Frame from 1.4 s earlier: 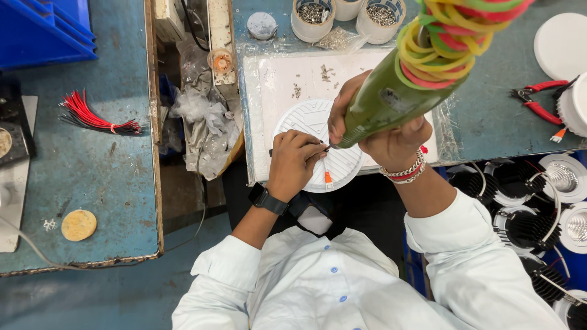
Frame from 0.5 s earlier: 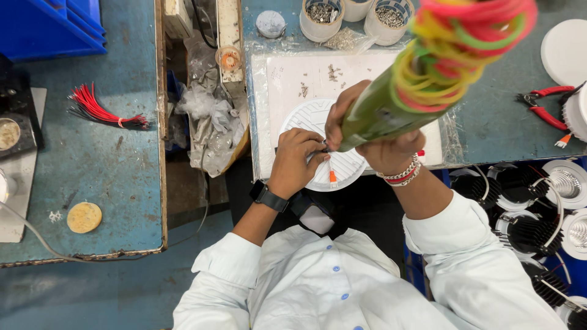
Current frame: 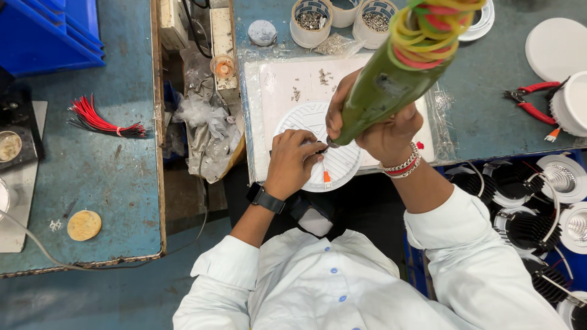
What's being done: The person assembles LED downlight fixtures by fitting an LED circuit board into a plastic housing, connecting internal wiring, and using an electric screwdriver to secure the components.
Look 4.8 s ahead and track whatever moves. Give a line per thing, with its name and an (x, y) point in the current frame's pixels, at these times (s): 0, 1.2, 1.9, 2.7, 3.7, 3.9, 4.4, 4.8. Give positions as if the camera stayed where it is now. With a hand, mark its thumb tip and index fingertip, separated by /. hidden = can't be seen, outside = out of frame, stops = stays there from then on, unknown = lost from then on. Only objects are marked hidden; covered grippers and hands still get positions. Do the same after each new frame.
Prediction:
green electric screwdriver: (387, 87) outside stops
round white LED downlight housing: (317, 147) (311, 141) (337, 136) (315, 155) (320, 151) (323, 143) (332, 121) (329, 120)
off-white wiping cloth: hidden (446, 21) (446, 21) (446, 21) (332, 86) (348, 80) (365, 85) (355, 96)
left hand: (321, 158)/(325, 147) (314, 188)/(319, 137) (313, 191)/(312, 146) (286, 144)/(291, 139) (301, 136)/(294, 104) (303, 146)/(303, 101) (314, 144)/(326, 88) (317, 147)/(328, 93)
right hand: (417, 110)/(342, 99) (380, 118)/(385, 82) (418, 151)/(374, 136) (373, 142)/(369, 135) (322, 112)/(322, 96) (324, 99)/(334, 84) (338, 91)/(347, 89) (333, 95)/(344, 101)

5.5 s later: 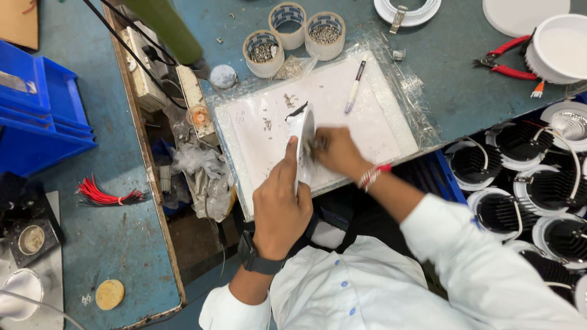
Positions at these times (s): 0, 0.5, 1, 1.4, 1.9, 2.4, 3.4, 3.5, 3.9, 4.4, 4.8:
round white LED downlight housing: (302, 151) (309, 151) (311, 155) (314, 150) (315, 151) (311, 150) (310, 150) (312, 150) (313, 151) stops
off-white wiping cloth: (316, 144) (319, 121) (312, 190) (314, 194) (320, 175) (320, 164) (319, 163) (319, 148) (319, 153) (322, 135) (319, 153)
left hand: (296, 181)/(291, 134) (312, 175)/(291, 138) (306, 171)/(294, 136) (304, 167)/(298, 136) (304, 163)/(297, 136) (299, 160)/(290, 133) (298, 161)/(285, 133) (300, 163)/(289, 135) (302, 165)/(292, 137) (307, 164)/(293, 136) (302, 166)/(295, 139)
right hand: (310, 145)/(316, 142) (322, 133)/(317, 118) (315, 197)/(307, 192) (304, 203)/(306, 200) (305, 184)/(306, 177) (309, 173)/(309, 159) (315, 166)/(310, 160) (313, 164)/(310, 158) (312, 171)/(310, 165) (309, 142)/(308, 133) (320, 173)/(313, 170)

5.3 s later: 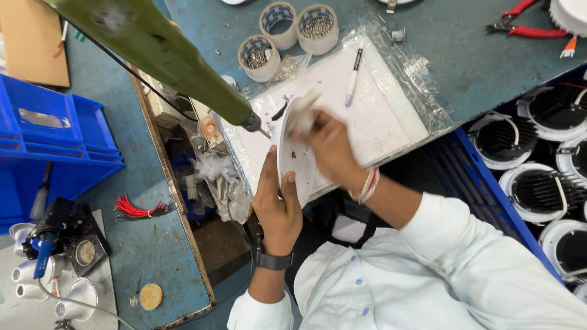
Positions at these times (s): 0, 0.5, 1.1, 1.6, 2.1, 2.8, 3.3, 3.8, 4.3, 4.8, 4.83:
round white LED downlight housing: (296, 154) (290, 172) (285, 165) (298, 176) (306, 180) (283, 177) stops
off-white wiping cloth: (304, 112) (347, 130) (306, 129) (249, 175) (271, 167) (309, 186) (341, 145) (303, 184) (313, 179) (330, 166) (336, 158)
left hand: (287, 171)/(271, 149) (243, 181)/(247, 164) (267, 184)/(254, 168) (278, 189)/(270, 169) (285, 188)/(255, 163) (338, 222)/(299, 172) (351, 240)/(322, 184) (330, 257)/(276, 177) (339, 260)/(289, 186) (338, 261)/(288, 190) (328, 263)/(276, 191)
right hand: (298, 130)/(300, 119) (356, 94)/(346, 94) (323, 131)/(306, 122) (275, 184)/(254, 178) (282, 178)/(276, 172) (310, 198)/(299, 192) (334, 137)/(329, 145) (306, 199)/(289, 186) (312, 192)/(301, 189) (325, 161)/(315, 161) (330, 152)/(320, 150)

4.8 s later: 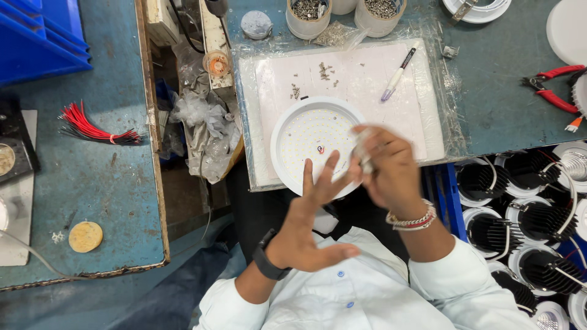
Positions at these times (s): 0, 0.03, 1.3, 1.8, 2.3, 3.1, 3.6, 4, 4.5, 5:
off-white wiping cloth: (364, 152) (374, 146) (336, 172) (305, 172) (322, 213) (319, 208) (339, 181) (368, 174) (368, 154) (359, 163)
left hand: (356, 253)/(332, 166) (350, 253)/(319, 163) (294, 220)/(306, 135) (256, 164)/(299, 120) (276, 182)/(286, 123) (284, 163)/(321, 124) (316, 176)/(340, 141) (234, 179)/(295, 113) (307, 257)/(326, 138) (310, 246)/(319, 137)
right hand: (362, 145)/(348, 141) (372, 138)/(358, 132) (339, 153)/(331, 148) (310, 207)/(302, 183) (329, 211)/(321, 208) (328, 200)/(328, 195) (340, 177)/(341, 177) (367, 163)/(366, 160) (361, 145)/(366, 149) (350, 158)/(354, 157)

